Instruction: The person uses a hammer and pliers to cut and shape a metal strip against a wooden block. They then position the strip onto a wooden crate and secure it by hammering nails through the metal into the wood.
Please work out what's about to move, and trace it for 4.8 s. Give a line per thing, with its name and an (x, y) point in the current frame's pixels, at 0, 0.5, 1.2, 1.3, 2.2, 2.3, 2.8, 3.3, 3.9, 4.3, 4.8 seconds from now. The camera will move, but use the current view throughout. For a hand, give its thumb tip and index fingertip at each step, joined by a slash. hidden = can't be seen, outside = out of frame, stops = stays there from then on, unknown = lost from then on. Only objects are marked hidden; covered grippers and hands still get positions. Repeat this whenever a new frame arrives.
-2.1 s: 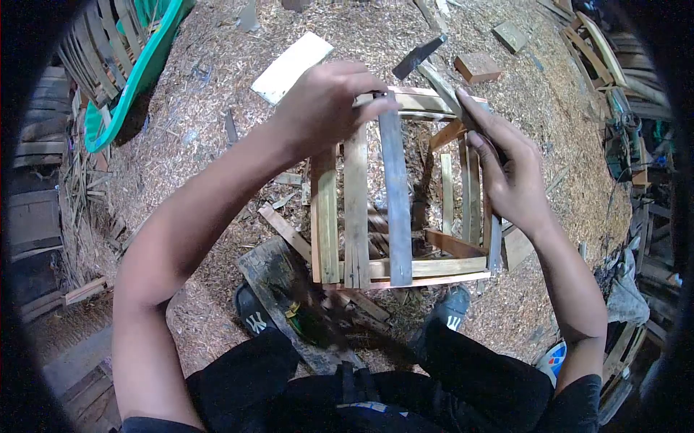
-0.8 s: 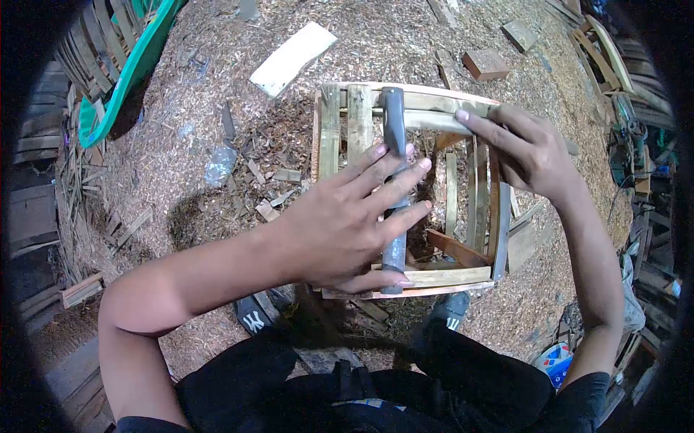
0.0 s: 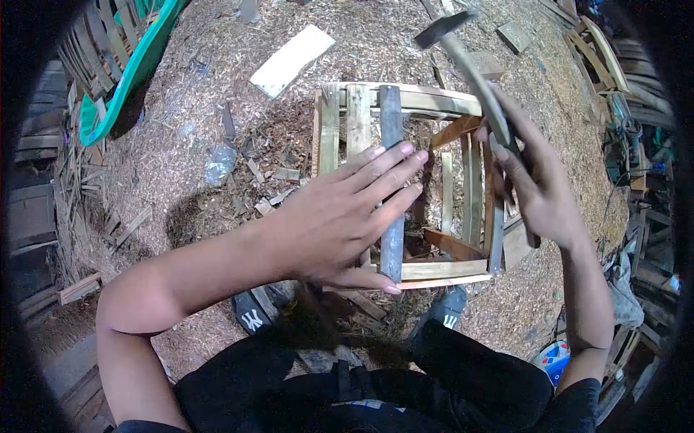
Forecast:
hammer with wooden handle: (486, 100) (451, 113) (456, 101) (445, 116) (447, 128) (444, 147) (444, 130) (444, 110) (469, 99) (455, 104) (454, 105)
left hand: (399, 292)/(414, 195) (394, 293)/(415, 183) (397, 293)/(406, 184) (393, 289)/(406, 186) (394, 292)/(404, 188) (394, 293)/(404, 188) (394, 291)/(401, 187) (397, 290)/(400, 189) (401, 294)/(405, 189) (400, 294)/(405, 192) unknown
right hand: (502, 157)/(489, 95) (496, 178)/(468, 116) (494, 167)/(474, 106) (487, 178)/(457, 122) (482, 171)/(468, 120) (484, 174)/(465, 131) (488, 136)/(463, 108) (485, 131)/(463, 108) (495, 137)/(481, 93) (494, 147)/(469, 107) (500, 144)/(471, 108)

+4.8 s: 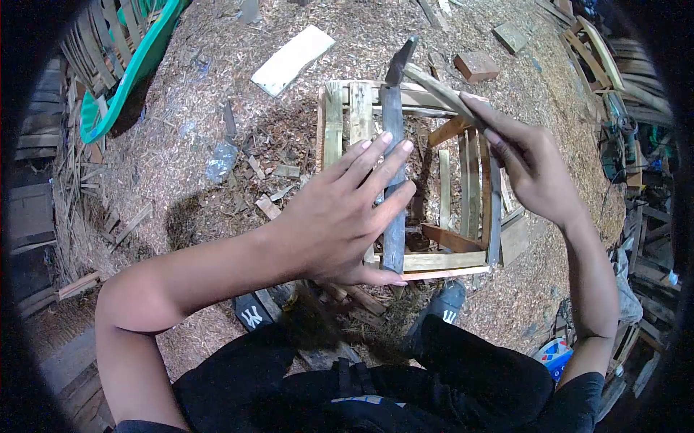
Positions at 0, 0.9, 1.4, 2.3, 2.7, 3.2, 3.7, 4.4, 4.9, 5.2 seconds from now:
hammer with wooden handle: (450, 100) (445, 136) (444, 112) (466, 98) (463, 97) (453, 105) (450, 104) (453, 97) (472, 91) (458, 104)
right hand: (495, 137)/(466, 102) (489, 164)/(458, 137) (492, 155)/(453, 127) (494, 133)/(477, 100) (493, 132)/(475, 98) (487, 142)/(464, 104) (493, 150)/(463, 117) (490, 139)/(464, 100) (495, 141)/(480, 98) (486, 153)/(472, 110)

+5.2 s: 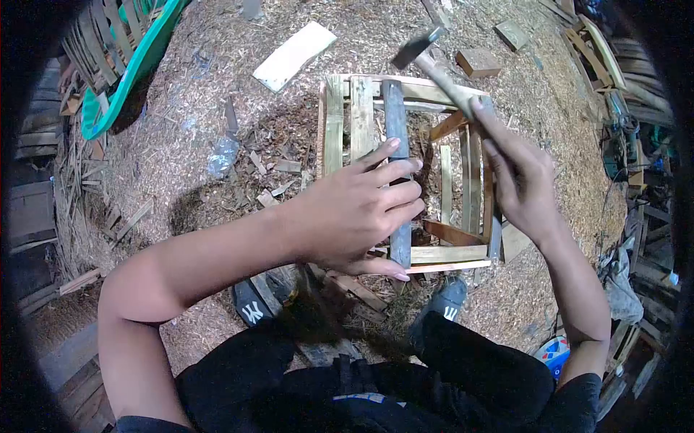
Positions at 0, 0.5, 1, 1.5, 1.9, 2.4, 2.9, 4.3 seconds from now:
hammer with wooden handle: (460, 97) (450, 140) (451, 128) (474, 90) (456, 87) (470, 83) (448, 104) (464, 107)
left hand: (399, 271)/(413, 204) (398, 273)/(411, 206) (401, 274)/(409, 204) (402, 271)/(411, 200) (400, 268)/(412, 204) (399, 271)/(411, 206) (399, 269)/(410, 206) (404, 282)/(407, 218)
right hand: (487, 147)/(473, 103) (492, 157)/(467, 124) (488, 144)/(463, 119) (494, 125)/(483, 87) (485, 127)/(464, 88) (494, 126)/(472, 87) (493, 144)/(469, 106) (490, 145)/(475, 110)

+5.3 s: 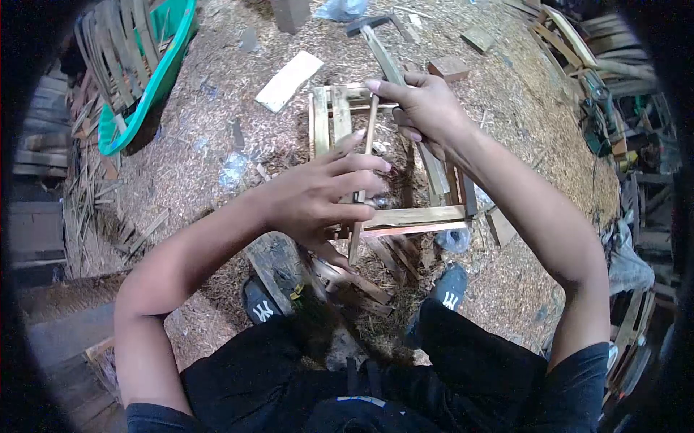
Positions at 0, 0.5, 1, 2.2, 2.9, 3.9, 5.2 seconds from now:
hammer with wooden handle: (401, 92) (408, 116) (429, 126) (406, 137) (436, 127) (327, 268) (323, 278)
grey flat strip: (365, 173) (348, 181) (352, 166) (356, 194) (357, 173) (199, 248) (231, 236)
pliers with green and yellow handles: (297, 294) (297, 294) (297, 294) (297, 294) (297, 294) (297, 294) (324, 310)
left hand: (348, 253)/(370, 215) (353, 240)/(367, 196) (349, 212)/(342, 173) (330, 222)/(328, 216) (333, 212)/(332, 201) (199, 274)/(195, 265) (225, 260)/(223, 255)
right hand: (369, 85)/(376, 94) (385, 101)/(368, 113) (404, 113)/(386, 115) (411, 186)/(419, 164) (423, 133)/(418, 140) (356, 287)/(352, 273) (339, 318)/(323, 302)

